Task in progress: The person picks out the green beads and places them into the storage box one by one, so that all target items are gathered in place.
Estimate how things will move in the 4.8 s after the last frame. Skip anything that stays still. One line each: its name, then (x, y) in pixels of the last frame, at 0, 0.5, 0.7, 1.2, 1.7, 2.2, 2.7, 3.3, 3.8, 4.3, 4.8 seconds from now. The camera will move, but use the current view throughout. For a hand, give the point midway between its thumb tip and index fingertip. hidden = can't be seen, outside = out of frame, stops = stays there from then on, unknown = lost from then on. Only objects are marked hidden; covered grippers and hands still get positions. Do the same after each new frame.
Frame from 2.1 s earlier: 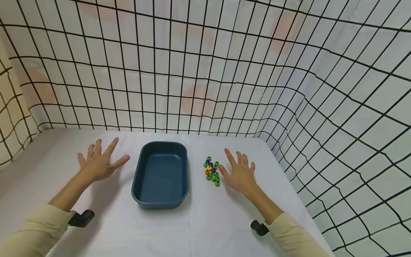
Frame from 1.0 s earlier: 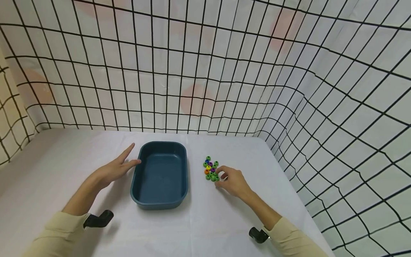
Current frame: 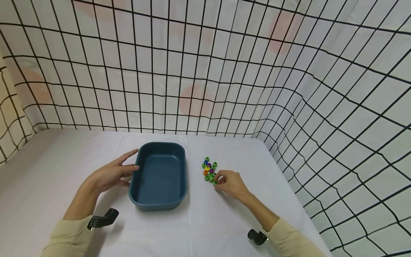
green bead: (215, 184) (215, 184) (215, 183) (206, 171) (188, 158) (176, 156) (177, 157) (178, 157) (178, 157) (178, 158) (176, 162)
right hand: (218, 184) (218, 185) (217, 185) (210, 173) (190, 159) (179, 156) stops

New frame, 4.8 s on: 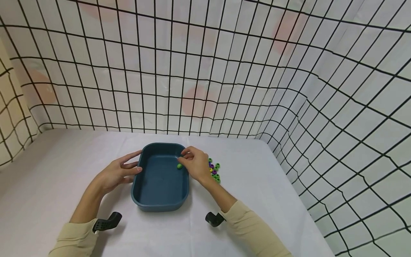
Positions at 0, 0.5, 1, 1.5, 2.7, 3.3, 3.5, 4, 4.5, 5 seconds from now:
green bead: (218, 181) (218, 181) (218, 181) (218, 180) (216, 173) (196, 161) (191, 159) (183, 161) (181, 162) (179, 177)
right hand: (184, 156) (205, 161) (219, 171) (220, 180) (219, 174) (200, 161) (193, 160) (185, 161) stops

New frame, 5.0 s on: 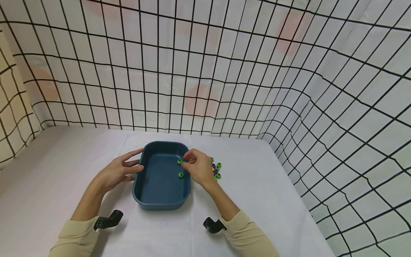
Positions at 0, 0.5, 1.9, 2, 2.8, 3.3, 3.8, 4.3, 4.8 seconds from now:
dark blue storage box: (162, 176) (162, 176) (162, 175) (162, 175) (168, 180) (172, 182) stops
green bead: hidden hidden (214, 179) (214, 179) (214, 179) (213, 179) (211, 168) (196, 166) (193, 167)
right hand: (187, 160) (195, 158) (217, 180) (217, 180) (217, 181) (216, 181) (215, 168) (200, 166) (196, 168)

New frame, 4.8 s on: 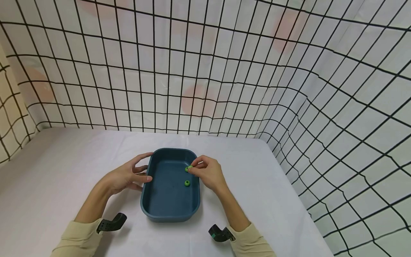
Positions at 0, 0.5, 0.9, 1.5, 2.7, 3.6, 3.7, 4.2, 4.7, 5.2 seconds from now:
green bead: hidden hidden hidden hidden (216, 176) (216, 175) (216, 175) (213, 166) (201, 165) (188, 170)
right hand: (193, 168) (192, 169) (191, 170) (196, 164) (218, 172) (219, 175) (219, 175) (215, 167) (203, 165) (191, 171)

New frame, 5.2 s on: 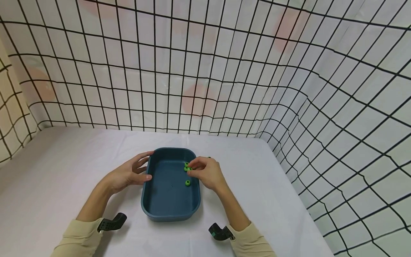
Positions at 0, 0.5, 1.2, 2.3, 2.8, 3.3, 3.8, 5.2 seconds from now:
green bead: (189, 169) (168, 179) stops
purple bead: (213, 170) (213, 170) (213, 170) (213, 170) (214, 170) (215, 173) (215, 173) (194, 166)
right hand: (191, 170) (191, 170) (200, 164) (216, 168) (217, 170) (219, 173) (218, 173) (196, 166)

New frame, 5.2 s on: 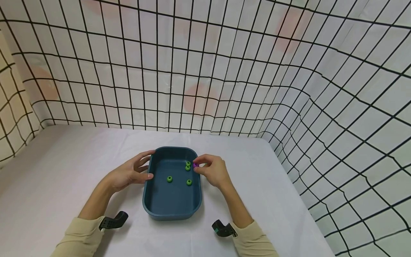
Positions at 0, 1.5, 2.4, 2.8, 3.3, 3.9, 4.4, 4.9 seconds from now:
purple bead: (195, 166) (158, 165) stops
green bead: (213, 175) (213, 175) (212, 174) (212, 173) (212, 174) (211, 168) (206, 162) (195, 165)
right hand: (198, 165) (209, 162) (215, 173) (216, 174) (215, 175) (214, 167) (208, 162) (198, 165)

